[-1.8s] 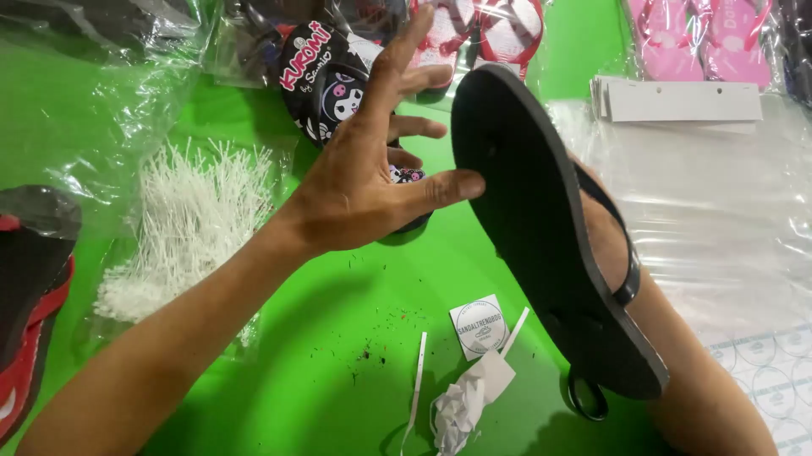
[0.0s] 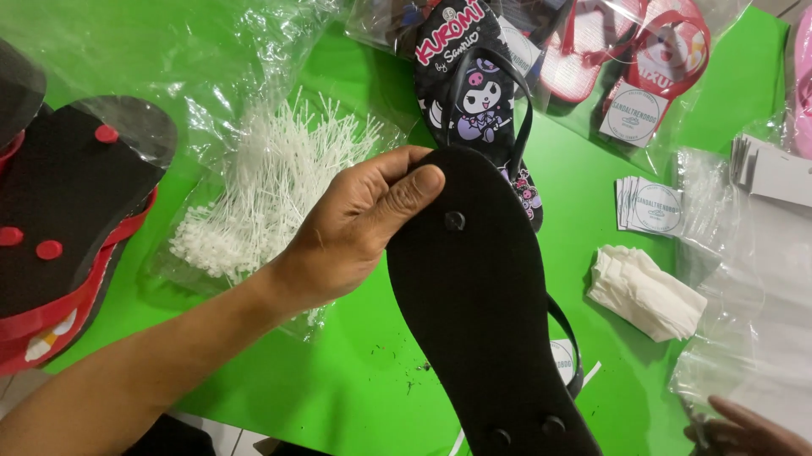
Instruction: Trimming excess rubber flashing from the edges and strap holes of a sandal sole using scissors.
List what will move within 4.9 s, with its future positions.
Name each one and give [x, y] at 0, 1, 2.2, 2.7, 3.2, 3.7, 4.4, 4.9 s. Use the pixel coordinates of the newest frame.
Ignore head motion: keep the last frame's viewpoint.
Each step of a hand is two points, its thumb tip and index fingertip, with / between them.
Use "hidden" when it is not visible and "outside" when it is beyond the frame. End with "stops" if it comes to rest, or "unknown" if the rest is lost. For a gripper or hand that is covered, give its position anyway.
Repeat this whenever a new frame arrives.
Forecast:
black Kuromi flip-flop: [485, 323] [557, 221] [574, 269] [568, 270] [564, 283] stops
black-handled scissors: hidden [607, 323] [620, 335] [619, 336] [620, 345] [616, 345] [621, 344] [607, 350]
left hand: [433, 177]/[465, 184] [439, 288]/[445, 281] [456, 274]/[453, 255] [450, 273]/[451, 255] [456, 282]/[453, 259] [454, 278]/[453, 254] [452, 275]/[451, 253] [448, 280]/[452, 262]

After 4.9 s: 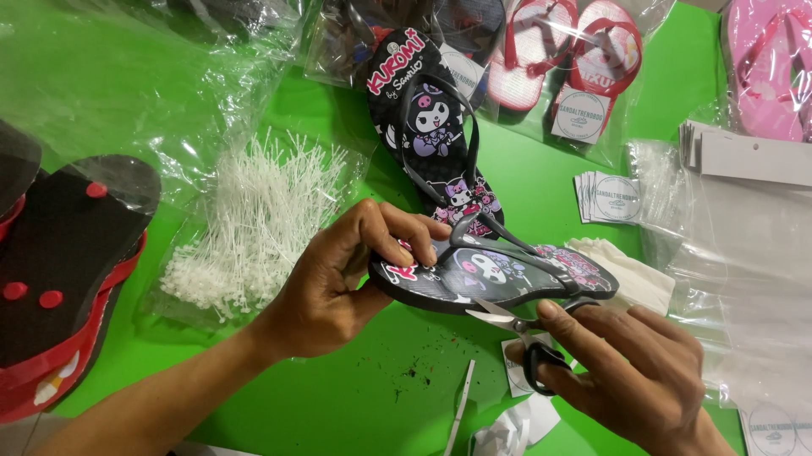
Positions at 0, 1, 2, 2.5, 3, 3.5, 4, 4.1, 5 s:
black Kuromi flip-flop: [497, 271] [487, 252] [513, 240] [506, 230] [501, 234] [498, 247] [460, 224] [452, 228] [387, 185]
black-handled scissors: [527, 328] [530, 328] [711, 219] [714, 226] [712, 227] [708, 227] [668, 246] [650, 253] [553, 310]
left hand: [403, 284]/[394, 267] [412, 287]/[413, 291] [394, 263]/[398, 256] [394, 235]/[380, 220] [387, 233]/[375, 218] [389, 248]/[380, 208] [357, 223]/[345, 191] [354, 220]/[345, 183] [384, 234]/[387, 220]
right hand: [529, 354]/[548, 307] [521, 352]/[542, 314] [643, 241]/[673, 215] [643, 257]/[674, 227] [644, 259]/[665, 232] [677, 253]/[661, 233] [639, 271]/[628, 250] [619, 282]/[616, 263] [524, 359]/[547, 295]

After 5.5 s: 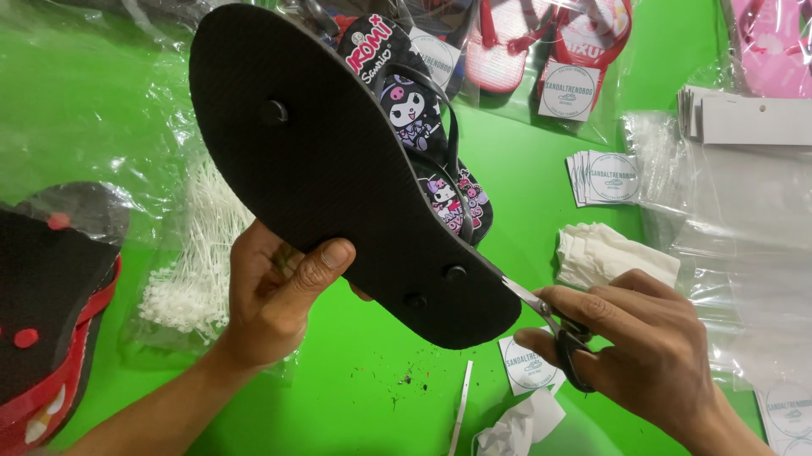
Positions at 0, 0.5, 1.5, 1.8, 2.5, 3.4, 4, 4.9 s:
black Kuromi flip-flop: [355, 190] [365, 195] [378, 202] [383, 203] [394, 202] [437, 199] [368, 263] [362, 279]
black-handled scissors: [548, 314] [543, 319] [544, 318] [546, 313] [572, 321] [658, 272] [551, 333] [541, 347]
left hand: [351, 251]/[351, 221] [364, 261]/[358, 245] [372, 266]/[364, 254] [376, 266]/[374, 249] [353, 243]/[373, 213] [356, 254]/[230, 125] [324, 266]/[257, 213] [324, 268]/[254, 223]
right hand: [517, 342]/[543, 301] [513, 349]/[541, 308] [513, 347]/[545, 310] [515, 372]/[549, 306] [524, 316]/[573, 278] [575, 295]/[596, 266] [529, 376]/[543, 317] [520, 369]/[540, 335]

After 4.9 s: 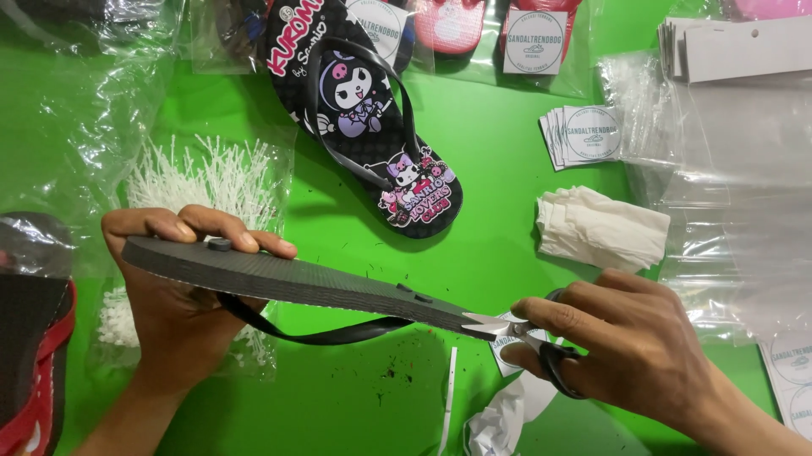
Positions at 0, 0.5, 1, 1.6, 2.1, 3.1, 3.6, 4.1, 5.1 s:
black Kuromi flip-flop: [317, 286] [316, 286] [315, 290] [315, 292] [320, 293] [319, 293] [351, 273] [390, 266] [387, 265]
black-handled scissors: [523, 332] [522, 335] [518, 335] [518, 335] [512, 335] [513, 326] [531, 313] [560, 261] [556, 238]
left hand: [275, 280]/[182, 244] [272, 283]/[181, 247] [272, 291]/[179, 247] [268, 294]/[179, 250] [272, 296]/[184, 250] [268, 298]/[188, 253] [283, 292]/[193, 232] [234, 275]/[249, 224] [200, 370]/[219, 230]
right hand: [503, 356]/[520, 320] [503, 349]/[524, 327] [500, 364]/[520, 329] [501, 351]/[520, 331] [494, 363]/[516, 330] [497, 366]/[516, 322] [499, 353]/[503, 301] [532, 294]/[532, 286] [550, 289]/[534, 264]

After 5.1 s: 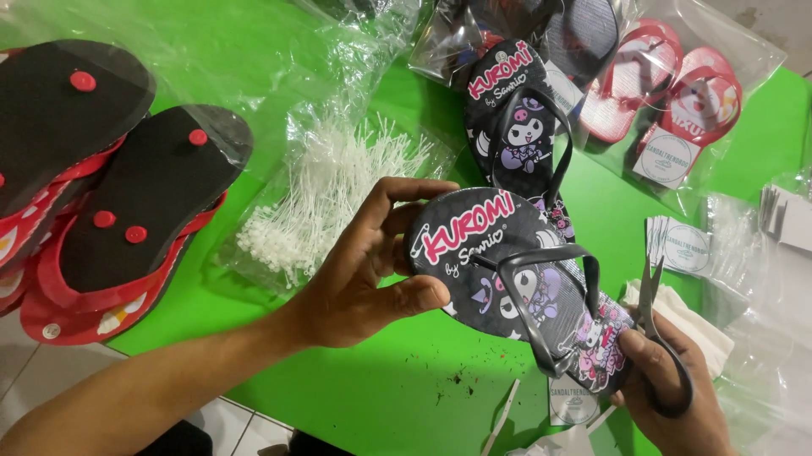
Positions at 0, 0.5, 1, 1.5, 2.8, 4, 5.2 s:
black Kuromi flip-flop: [523, 281] [517, 293] [582, 341] [557, 357] [541, 293] [541, 300] [521, 285]
black-handled scissors: [646, 319] [647, 328] [619, 322] [585, 331] [584, 313] [605, 316] [524, 349]
left hand: [439, 297]/[447, 197] [437, 302]/[443, 200] [538, 293]/[546, 229] [532, 311]/[534, 240] [507, 257]/[519, 230] [510, 300]/[487, 253] [499, 295]/[467, 250]
right hand: [616, 362]/[625, 333] [612, 341]/[603, 327] [570, 319]/[614, 285] [585, 309]/[563, 304] [526, 351]/[562, 262] [552, 333]/[589, 272] [513, 379]/[531, 354]

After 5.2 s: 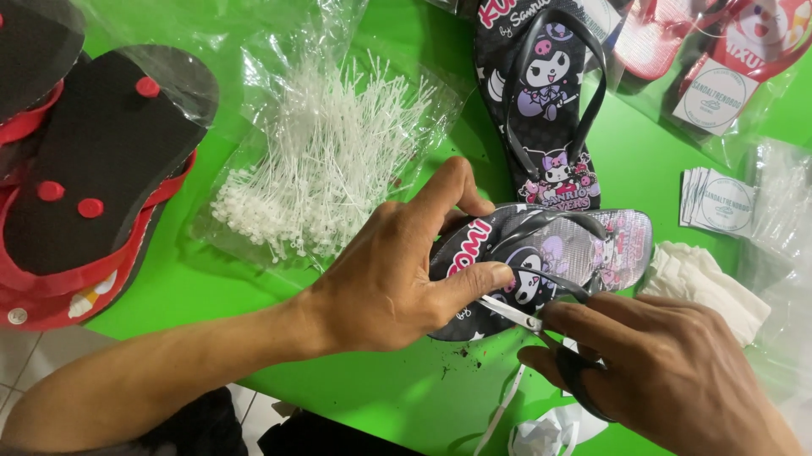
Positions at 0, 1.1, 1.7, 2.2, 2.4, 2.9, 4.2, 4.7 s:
black Kuromi flip-flop: [539, 263] [554, 254] [544, 195] [545, 177] [543, 172] [542, 173] [563, 218] [565, 218]
black-handled scissors: [537, 327] [539, 334] [510, 315] [502, 306] [497, 301] [496, 301] [522, 307] [523, 306]
left hand: [512, 276]/[473, 221] [514, 270]/[472, 216] [503, 243]/[453, 197] [496, 230]/[448, 182] [495, 226]/[444, 173] [494, 222]/[440, 175] [506, 247]/[452, 191] [508, 247]/[451, 191]
right hand: [523, 359]/[544, 332] [517, 355]/[554, 337] [470, 360]/[522, 330] [467, 353]/[522, 322] [461, 348]/[517, 317] [458, 336]/[520, 319] [502, 335]/[551, 324] [504, 331]/[545, 320]

